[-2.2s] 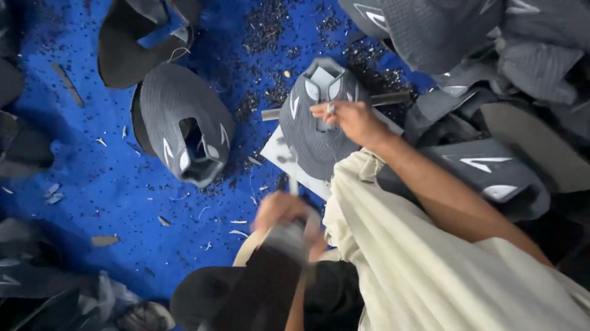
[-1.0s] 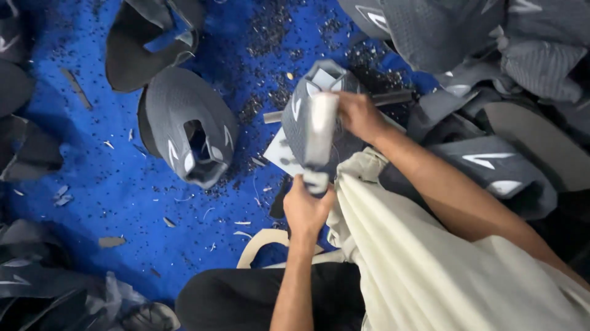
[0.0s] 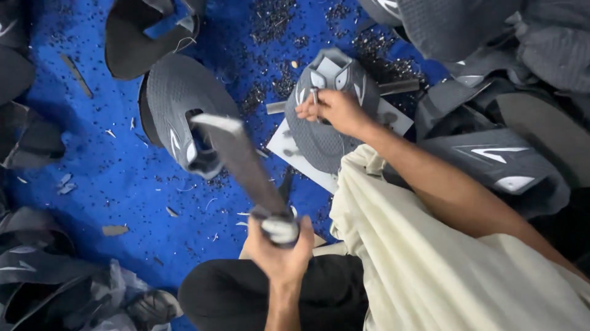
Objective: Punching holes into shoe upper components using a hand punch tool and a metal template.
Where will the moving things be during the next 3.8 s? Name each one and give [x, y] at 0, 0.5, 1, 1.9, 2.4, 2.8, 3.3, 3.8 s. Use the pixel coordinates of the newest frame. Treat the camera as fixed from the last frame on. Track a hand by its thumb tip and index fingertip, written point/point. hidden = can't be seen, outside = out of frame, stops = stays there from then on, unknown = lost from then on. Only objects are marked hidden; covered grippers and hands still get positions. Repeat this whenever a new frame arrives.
flat metal striking bar with cloth-wrapped handle: [256, 184] [303, 160] [305, 160] [250, 279] [183, 199] [292, 173] [306, 252] [306, 252]
thin metal hole punch: [314, 99] [315, 106] [315, 112] [321, 73] [326, 53] [342, 55] [391, 83] [379, 89]
left hand: [307, 218]/[279, 214] [318, 197]/[299, 188] [318, 190]/[298, 183] [321, 201]/[283, 200] [308, 208]/[276, 208] [317, 211]/[296, 202] [305, 108]/[281, 115] [237, 145]/[210, 147]
right hand: [311, 99]/[307, 102] [315, 115]/[305, 109] [315, 106]/[308, 100] [315, 77]/[313, 82] [321, 52]/[320, 59] [333, 62]/[330, 63] [397, 66]/[385, 68] [387, 78]/[374, 84]

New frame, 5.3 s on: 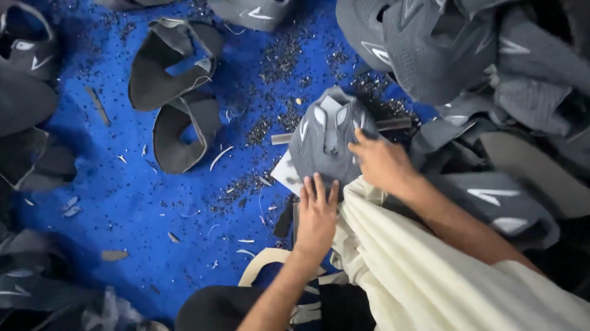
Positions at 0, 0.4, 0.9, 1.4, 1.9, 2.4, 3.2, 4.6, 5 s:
flat metal striking bar with cloth-wrapped handle: [304, 285] [307, 243] [238, 247] [297, 191] [279, 266] [269, 285] [317, 173] [304, 180] [292, 211]
thin metal hole punch: [358, 154] [345, 127] [336, 137] [350, 109] [334, 136] [341, 114] [349, 96] [320, 131] [317, 130]
left hand: [328, 205]/[335, 178] [327, 273]/[299, 235] [316, 280]/[253, 236] [323, 230]/[303, 221] [328, 228]/[304, 217] [318, 227]/[291, 223] [333, 211]/[314, 201] [321, 212]/[303, 207] [315, 213]/[294, 209]
right hand: [364, 159]/[352, 143] [338, 129]/[337, 131] [335, 136]/[323, 132] [342, 112]/[340, 118] [334, 137]/[330, 137] [335, 120]/[330, 121] [340, 100]/[338, 105] [316, 138]/[307, 133] [318, 131]/[310, 129]

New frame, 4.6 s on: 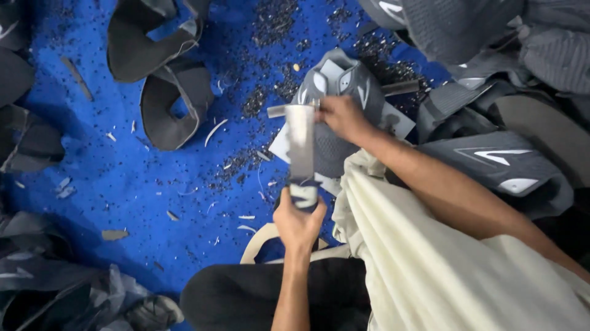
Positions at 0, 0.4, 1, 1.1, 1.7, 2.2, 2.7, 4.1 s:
flat metal striking bar with cloth-wrapped handle: [301, 161] [290, 195] [306, 145] [290, 156] [280, 147] [297, 155] [308, 261] [308, 261]
thin metal hole punch: [317, 107] [314, 105] [321, 83] [322, 79] [325, 47] [330, 65] [389, 83] hidden
gray knit shoe upper with white logos: [336, 114] [336, 114] [336, 114] [336, 114] [336, 114] [336, 114] [324, 117] outside
gray shoe upper with black lining: [152, 35] [152, 35] [152, 35] [152, 35] [152, 35] [152, 35] [152, 35] [299, 82]
left hand: [321, 193]/[302, 188] [315, 194]/[293, 192] [316, 184]/[298, 180] [318, 190]/[297, 184] [311, 185]/[288, 184] [317, 194]/[296, 183] [293, 128]/[269, 122] [270, 93]/[257, 83]
right hand: [313, 114]/[304, 109] [314, 106]/[306, 104] [315, 98]/[304, 94] [314, 86]/[309, 85] [318, 59]/[317, 62] [324, 77]/[317, 68] [381, 90]/[373, 79] [333, 97]/[337, 73]

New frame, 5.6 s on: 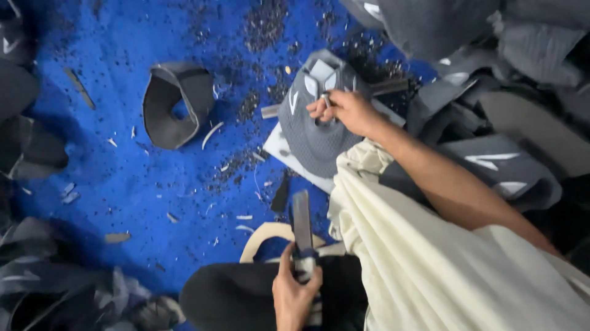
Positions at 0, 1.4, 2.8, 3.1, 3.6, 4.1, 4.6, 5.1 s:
flat metal striking bar with cloth-wrapped handle: [304, 246] [312, 154] [209, 275] [303, 153] [218, 310] [233, 171] [265, 157] [279, 152]
thin metal hole punch: [327, 101] hidden [329, 65] [337, 63] [310, 97] [306, 84] [312, 81] [313, 73]
left hand: [319, 271]/[293, 243] [330, 191]/[308, 184] [319, 209]/[283, 200] [325, 182]/[307, 176] [272, 279]/[240, 263] [299, 207]/[273, 204] [306, 198]/[285, 195] [312, 191]/[292, 187]
right hand: [326, 109]/[324, 112] [333, 109]/[322, 106] [324, 66]/[323, 69] [337, 55]/[332, 63] [304, 100]/[301, 102] [303, 79]/[300, 88] [307, 87]/[303, 90] [305, 77]/[301, 82]

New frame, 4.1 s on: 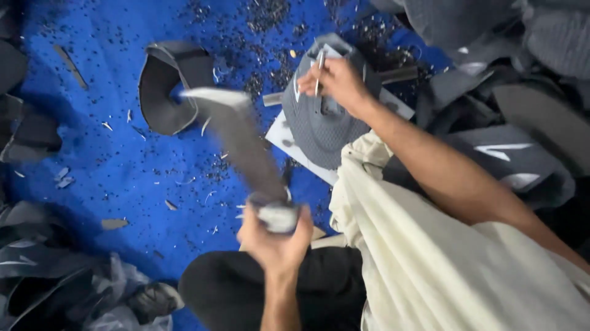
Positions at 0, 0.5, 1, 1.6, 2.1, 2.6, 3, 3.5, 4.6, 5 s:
flat metal striking bar with cloth-wrapped handle: [251, 165] [285, 151] [301, 146] [306, 150] [302, 161] [312, 260] [312, 260] [312, 260] [312, 260] [312, 223]
thin metal hole punch: [319, 72] [325, 69] [326, 61] [332, 49] [337, 56] [397, 73] [404, 73] hidden [352, 120] [345, 87]
gray shoe upper with black lining: [328, 104] [328, 104] [328, 104] [328, 104] [328, 104] [333, 108] hidden hidden outside hidden
gray shoe upper with black lining: [175, 87] [175, 87] [175, 87] [175, 87] [175, 87] [175, 87] [175, 87] [328, 137] [332, 94] [333, 100]
left hand: [308, 201]/[281, 197] [314, 192]/[293, 188] [321, 185]/[300, 180] [322, 187]/[299, 182] [314, 194]/[299, 186] [309, 106]/[282, 106] [193, 67]/[157, 72] [302, 160]/[278, 131] [335, 169]/[337, 142] [324, 253]/[295, 218]
right hand: [315, 67]/[312, 76] [319, 75]/[315, 79] [318, 65]/[313, 70] [326, 44]/[322, 53] [333, 61]/[329, 63] [391, 76]/[385, 66] [392, 75]/[381, 75] [354, 131]/[343, 121] [365, 121]/[352, 109] [339, 88]/[338, 90]

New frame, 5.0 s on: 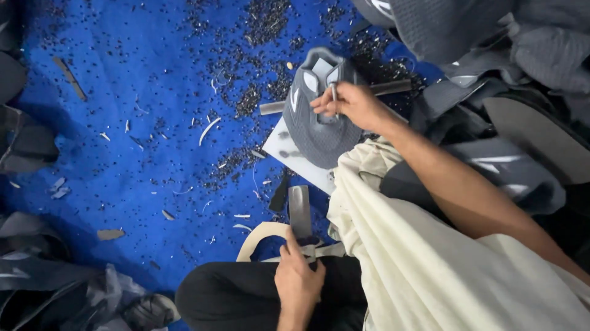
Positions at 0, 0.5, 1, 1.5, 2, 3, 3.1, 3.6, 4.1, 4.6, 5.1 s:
flat metal striking bar with cloth-wrapped handle: [301, 234] [179, 278] [285, 177] [298, 174] [218, 232] [185, 164] [215, 262] [269, 169] [235, 258] [244, 266] [241, 264]
thin metal hole punch: [334, 97] [331, 105] [335, 74] [326, 114] [326, 91] [332, 60] [327, 64] [320, 80] [305, 115] [311, 95] [309, 86]
left hand: [320, 262]/[289, 228] [305, 252]/[230, 211] [318, 212]/[297, 208] [319, 193]/[303, 186] [320, 199]/[292, 189] [303, 206]/[274, 199] [301, 211]/[271, 210] [309, 204]/[290, 203] [302, 222]/[277, 210] [308, 204]/[281, 198] [300, 203]/[276, 207]
right hand: [328, 98]/[327, 101] [328, 107]/[316, 100] [334, 70]/[329, 77] [327, 109]/[314, 102] [324, 95]/[319, 95] [327, 58]/[325, 63] [325, 67]/[322, 69] [321, 73]/[318, 75] [304, 114]/[302, 116] [310, 97]/[304, 99] [306, 87]/[303, 89]

